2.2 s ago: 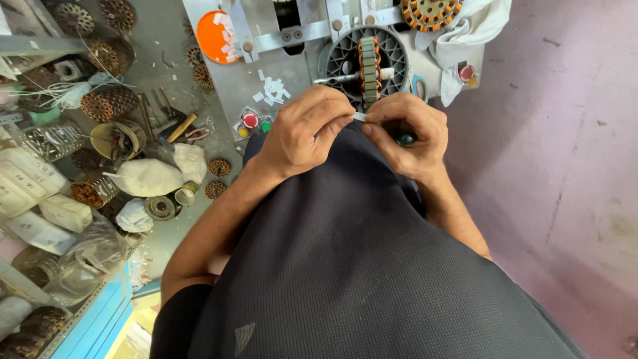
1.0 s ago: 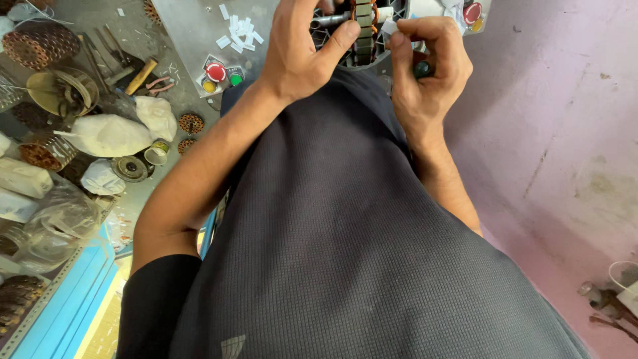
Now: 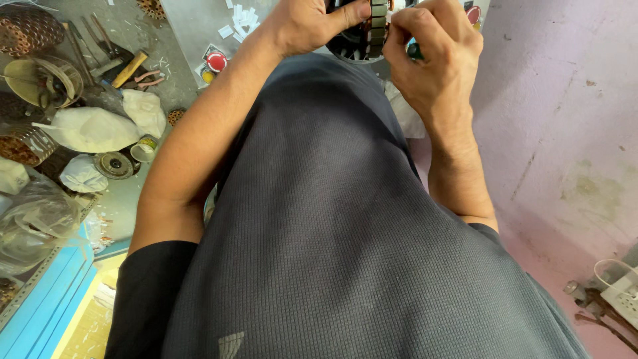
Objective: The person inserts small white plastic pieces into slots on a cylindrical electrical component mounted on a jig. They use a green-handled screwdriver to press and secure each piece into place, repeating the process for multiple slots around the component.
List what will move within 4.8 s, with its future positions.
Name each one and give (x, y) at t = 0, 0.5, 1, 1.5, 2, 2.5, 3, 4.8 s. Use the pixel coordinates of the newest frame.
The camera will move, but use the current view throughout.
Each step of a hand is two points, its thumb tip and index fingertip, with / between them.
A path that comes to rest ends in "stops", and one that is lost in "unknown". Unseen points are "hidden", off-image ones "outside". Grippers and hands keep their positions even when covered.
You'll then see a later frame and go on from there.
green-handled screwdriver: (414, 50) (447, 11) (439, 5) outside outside outside outside hidden
copper-wound stator on a shaft: (378, 20) (376, 23) (375, 28) (378, 17) (371, 4) (368, 8) (369, 6) (394, 17)
left hand: (368, 10)/(367, 12) (366, 34)/(371, 15) (370, 36)/(373, 17) (365, 25)/(357, 20) (366, 18)/(357, 8) (363, 26)/outside (376, 68)/outside (372, 16)/(368, 2)
right hand: (402, 26)/(399, 22) (395, 22)/(400, 11) (386, 18)/(401, 7) outside outside outside outside (423, 2)/outside

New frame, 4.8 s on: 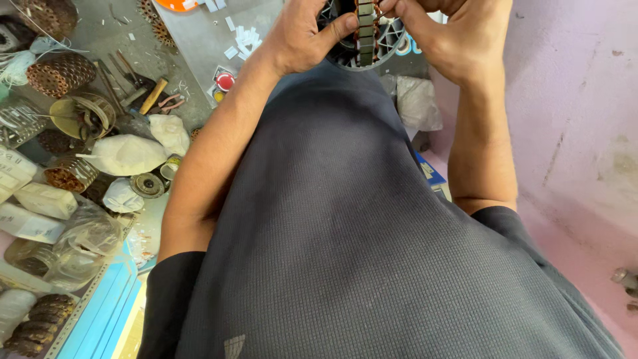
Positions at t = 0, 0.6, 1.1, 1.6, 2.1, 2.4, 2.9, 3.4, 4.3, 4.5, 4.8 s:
green-handled screwdriver: hidden (506, 11) (494, 14) (503, 18) (455, 35) (439, 67) (380, 82) (371, 72) (359, 66) (358, 63) (397, 54)
small white plastic piece: hidden hidden hidden hidden hidden hidden (322, 74) (324, 67) (327, 65) (330, 64) (350, 46)
left hand: (356, 20)/(352, 6) (239, 46)/(225, 31) (229, 58)/(221, 54) (218, 54)/(213, 44) (222, 58)/(213, 57) (229, 54)/(222, 51) (309, 78)/(300, 71) (317, 71)/(309, 62) (319, 68)/(316, 62) (324, 63)/(322, 56) (339, 63)/(331, 38)
right hand: (401, 2)/outside outside outside (489, 4)/outside outside (409, 49)/(407, 34) (335, 74)/(337, 64) (335, 66)/(338, 60) (343, 65)/(340, 54) (345, 59)/(343, 52) (368, 44)/(369, 38)

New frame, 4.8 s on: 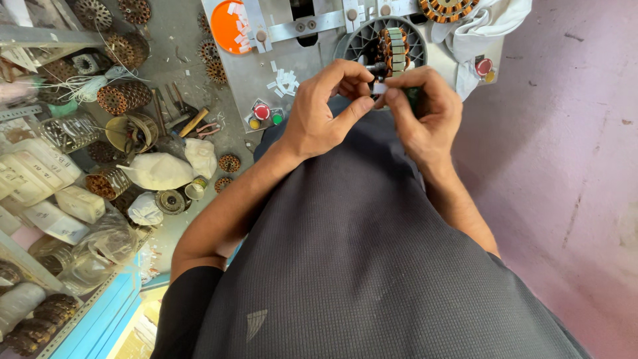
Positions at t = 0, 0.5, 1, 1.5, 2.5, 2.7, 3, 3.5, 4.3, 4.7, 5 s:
green-handled screwdriver: (417, 99) (444, 103) (437, 105) (435, 109) (444, 72) (439, 71) (437, 71) (479, 80) (441, 117) (437, 98) (462, 95)
copper-wound stator on a shaft: (395, 56) (404, 72) (399, 75) (396, 78) (389, 82) (389, 81) (386, 79) (389, 75) (396, 76) stops
small white plastic piece: (379, 89) (417, 79) (410, 80) (408, 80) (400, 81) hidden hidden hidden hidden hidden hidden
left hand: (369, 100)/(365, 81) (391, 81)/(402, 44) (387, 84)/(405, 58) (391, 88)/(406, 62) (381, 90)/(400, 62) (382, 89)/(390, 64) (381, 91)/(388, 61) (394, 116)/(396, 38) (384, 82)/(391, 59) (385, 83)/(389, 64) (383, 80)/(386, 63)
right hand: (393, 89)/(395, 84) (419, 85)/(430, 79) (413, 86)/(423, 83) (408, 83)/(415, 84) (405, 79)/(409, 74) (399, 78)/(406, 70) (402, 76)/(418, 64) (470, 74)/(511, 58) (420, 104)/(465, 124) (417, 88)/(458, 100) (436, 81)/(491, 79)

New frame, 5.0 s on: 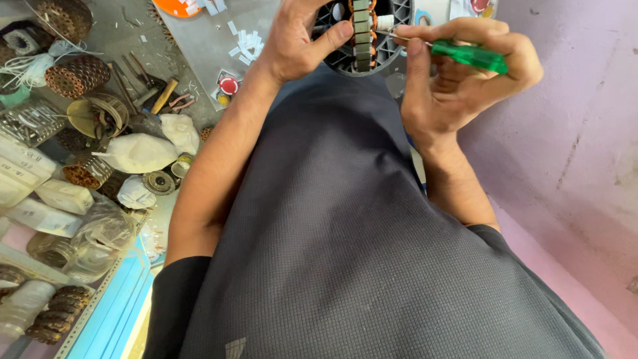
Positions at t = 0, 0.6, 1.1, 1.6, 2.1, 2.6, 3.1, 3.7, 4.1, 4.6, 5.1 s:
green-handled screwdriver: (444, 48) (434, 10) (409, 44) (486, 18) (475, 32) (369, 107) (395, 94) (409, 78) (417, 73) (402, 85) (413, 41)
copper-wound stator on a shaft: (362, 30) (363, 34) (358, 45) (357, 26) (357, 26) (357, 26) (357, 26) (357, 26) (365, 34) (362, 42) (363, 46)
small white plastic piece: hidden hidden hidden hidden hidden (326, 91) (345, 85) (372, 52) (385, 37) (380, 41) (378, 40)
left hand: (350, 30)/(352, 6) (355, 31)/outside (353, 36)/outside (231, 58)/(218, 49) (227, 57)/(219, 53) (321, 90)/(315, 79) (335, 86)/(330, 82) (359, 55)/(353, 46) (352, 36)/outside (352, 32)/(377, 10) (360, 36)/(377, 10)
right hand: (411, 29)/(480, 25) (414, 2)/outside (397, 34)/(442, 18) (468, 13)/outside (456, 12)/outside (334, 89)/(332, 85) (350, 82)/(356, 74) (384, 49)/(389, 39) (389, 40)/(397, 39) (381, 46)/(386, 46) (391, 42)/(391, 36)

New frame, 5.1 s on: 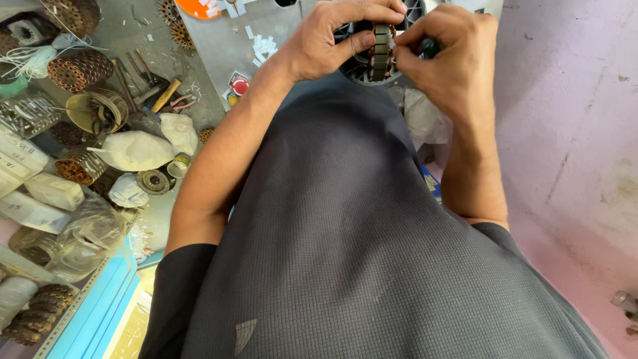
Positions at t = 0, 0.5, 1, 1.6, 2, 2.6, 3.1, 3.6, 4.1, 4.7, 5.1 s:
green-handled screwdriver: (428, 47) (424, 41) (446, 22) (438, 16) (436, 26) (432, 42) (428, 59) (442, 71) (421, 84) (430, 54) (455, 41)
copper-wound stator on a shaft: (381, 48) (381, 42) (378, 42) (381, 48) (374, 40) (371, 38) (357, 43) (369, 31) (377, 39) (378, 43) (378, 36)
left hand: (378, 39)/(396, 16) (376, 39)/(395, 1) (373, 62)/(386, 4) (373, 68)/(389, 7) (356, 47)/outside (376, 78)/outside (373, 76)/outside (369, 59)/outside (373, 40)/(388, 11) (371, 44)/(385, 15) (365, 36)/outside
right hand: (406, 46)/(407, 41) (399, 45)/(404, 36) (394, 42)/(402, 34) (391, 49)/(406, 34) (270, 274)/(261, 258) (359, 235)/(361, 221) (421, 61)/(447, 7) (411, 61)/(503, 58) (402, 67)/(444, 93) (404, 46)/(453, 54) (425, 34)/(495, 28)

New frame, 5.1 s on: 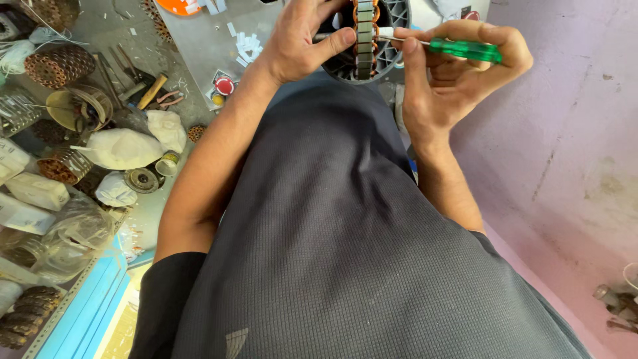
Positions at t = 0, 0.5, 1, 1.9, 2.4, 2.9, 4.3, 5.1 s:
green-handled screwdriver: (441, 45) (420, 11) (439, 33) (461, 31) (436, 57) (443, 84) (394, 85) (415, 81)
small white plastic piece: hidden hidden hidden hidden hidden (235, 42) (363, 78) (387, 51)
left hand: (352, 38)/outside (354, 43)/outside (337, 13)/outside (258, 24)/(250, 1) (222, 38)/(217, 27) (235, 44)/(227, 44) (357, 78)/(354, 69) (358, 55)/(373, 19)
right hand: (411, 37)/(479, 33) (399, 19)/outside (410, 29)/(484, 2) (444, 22)/outside (422, 50)/(421, 31) (418, 66)/(414, 55) (372, 72)/(378, 67) (391, 55)/(400, 57)

